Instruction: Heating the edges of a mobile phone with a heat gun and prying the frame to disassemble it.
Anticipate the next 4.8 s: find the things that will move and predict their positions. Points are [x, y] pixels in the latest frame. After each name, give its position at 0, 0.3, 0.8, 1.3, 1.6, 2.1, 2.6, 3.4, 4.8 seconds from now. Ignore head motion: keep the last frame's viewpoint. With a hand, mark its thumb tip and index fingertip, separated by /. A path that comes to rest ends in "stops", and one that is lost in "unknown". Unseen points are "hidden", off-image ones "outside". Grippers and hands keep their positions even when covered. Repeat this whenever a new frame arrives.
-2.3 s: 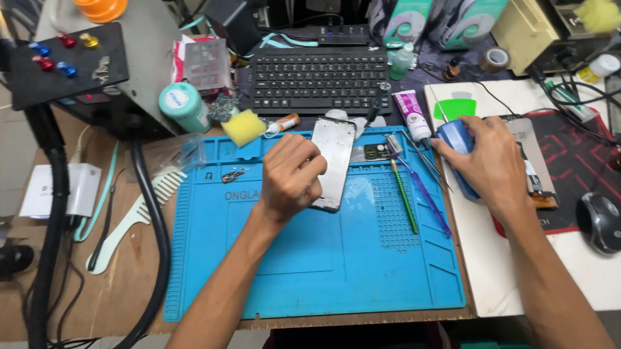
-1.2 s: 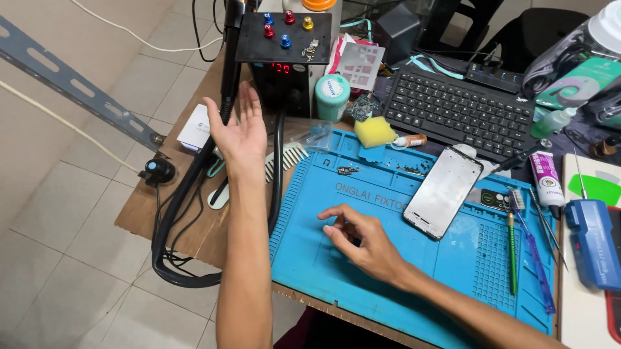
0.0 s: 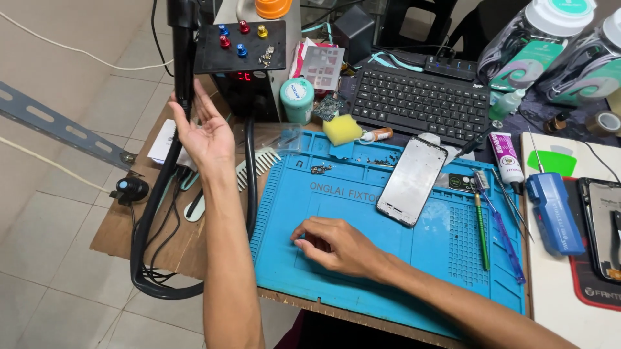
black heat gun with hose: [183, 53] [155, 49] [242, 104] [265, 130] [299, 125] [400, 89] [389, 101] [389, 103] [408, 128]
phone frame with silver plate: [412, 181] [412, 181] [412, 181] [410, 184] [417, 168] [400, 181] [410, 183] [413, 193] [438, 209]
left hand: [169, 102]/[174, 92] [133, 107]/[142, 85] [154, 138]/[195, 96] [207, 119]/[212, 125] [227, 114]/[259, 108] [389, 49]/[385, 56] [405, 56]/[390, 96] [399, 64]/[386, 104] [415, 94]/[403, 132]
right hand: [298, 241]/[294, 240] [295, 247]/[291, 246] [388, 186]/[398, 133] [406, 173]/[412, 135] [457, 161]/[453, 137] [437, 201]/[424, 179] [437, 209]/[420, 174] [445, 219]/[423, 173] [488, 184]/[428, 169]

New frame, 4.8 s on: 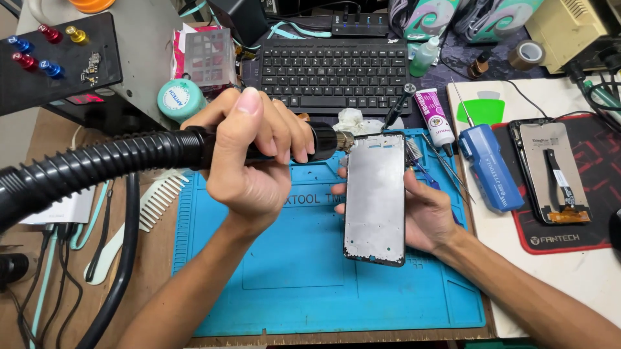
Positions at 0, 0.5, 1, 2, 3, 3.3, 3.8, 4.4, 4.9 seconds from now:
black heat gun with hose: [270, 145] [274, 144] [278, 140] [283, 143] [309, 142] stops
phone frame with silver plate: [375, 199] [387, 199] [379, 197] [362, 177] [354, 191] [358, 186] stops
left hand: [254, 99]/[264, 152] [256, 101]/[268, 154] [264, 96]/[274, 146] [275, 97]/[282, 152] [288, 100]/[306, 149] [293, 103]/[308, 153] [295, 105]/[309, 154] [293, 105]/[309, 155] [289, 104]/[307, 153]
right hand: [409, 172]/[348, 160] [419, 164]/[350, 164] [416, 169]/[355, 155] [373, 187]/[357, 172] [359, 212]/[355, 185] [360, 206]/[356, 180] stops

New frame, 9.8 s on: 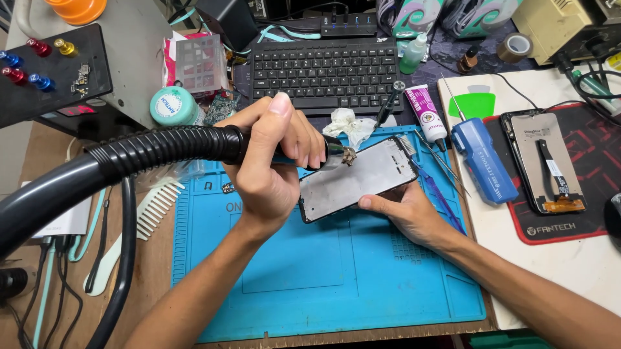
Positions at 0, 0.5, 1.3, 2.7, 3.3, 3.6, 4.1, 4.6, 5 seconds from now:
black heat gun with hose: [290, 149] [288, 149] [296, 150] [303, 148] [307, 147] [303, 146] [303, 149] [301, 151] [297, 154]
phone frame with silver plate: [358, 179] [358, 180] [358, 180] [354, 186] [353, 191] [354, 189] [356, 186] stops
left hand: [284, 103]/[294, 160] [283, 102]/[290, 158] [289, 109]/[297, 162] [276, 108]/[299, 161] [271, 103]/[301, 160] [275, 103]/[298, 161] [284, 110]/[303, 165] stops

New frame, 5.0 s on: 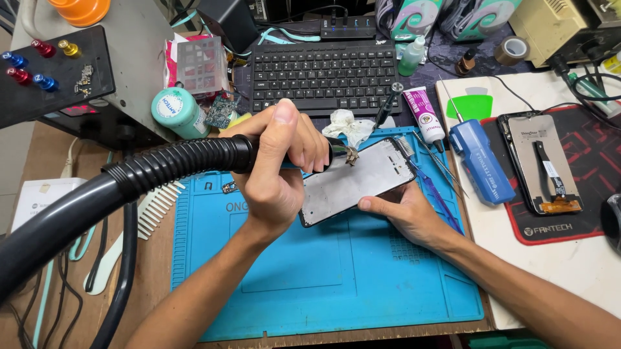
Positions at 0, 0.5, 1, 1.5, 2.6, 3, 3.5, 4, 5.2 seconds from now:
black heat gun with hose: [296, 153] [306, 152] [279, 136] [191, 176] outside outside outside [22, 138] [22, 138]
phone frame with silver plate: [357, 182] [356, 183] [347, 193] [339, 207] [318, 221] [318, 221] [318, 221] [318, 221] [349, 202]
left hand: [286, 111]/[297, 166] [294, 115]/[305, 167] [244, 88]/[267, 125] [11, 247]/[126, 161] outside outside outside [12, 172]/[70, 163] [396, 258]/[410, 269]
right hand: [361, 201]/[358, 178] [359, 202]/[356, 175] [360, 203]/[348, 180] [355, 191]/[366, 191] [175, 334]/[168, 327] outside/[169, 331] [206, 331]/[193, 317] [209, 347]/[186, 324] [374, 163]/[378, 148]

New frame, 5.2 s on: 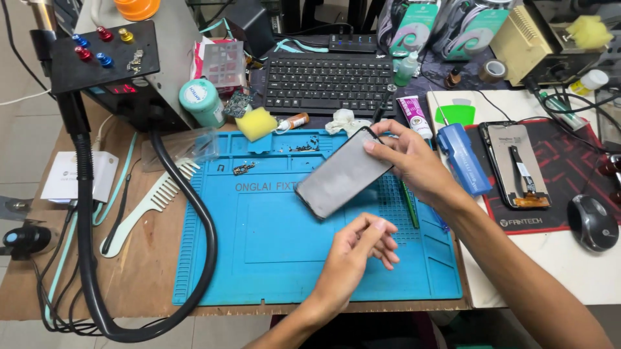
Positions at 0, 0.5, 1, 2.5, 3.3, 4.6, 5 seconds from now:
phone frame with silver plate: [345, 174] [351, 156] [354, 114] [333, 96] [337, 103] stops
blue rotary tool with metal rod: [463, 159] [463, 159] [462, 160] [426, 176] stops
left hand: [383, 221]/[395, 234] [364, 166]/[356, 152] [356, 125]/[358, 113] [332, 123]/[333, 115] [334, 132]/[340, 128] stops
right hand: [368, 145]/[373, 134] [377, 192]/[387, 147] [447, 139]/[465, 130] [409, 191]/[409, 158] [407, 193]/[407, 161] [407, 194]/[406, 161] [408, 194]/[410, 158]

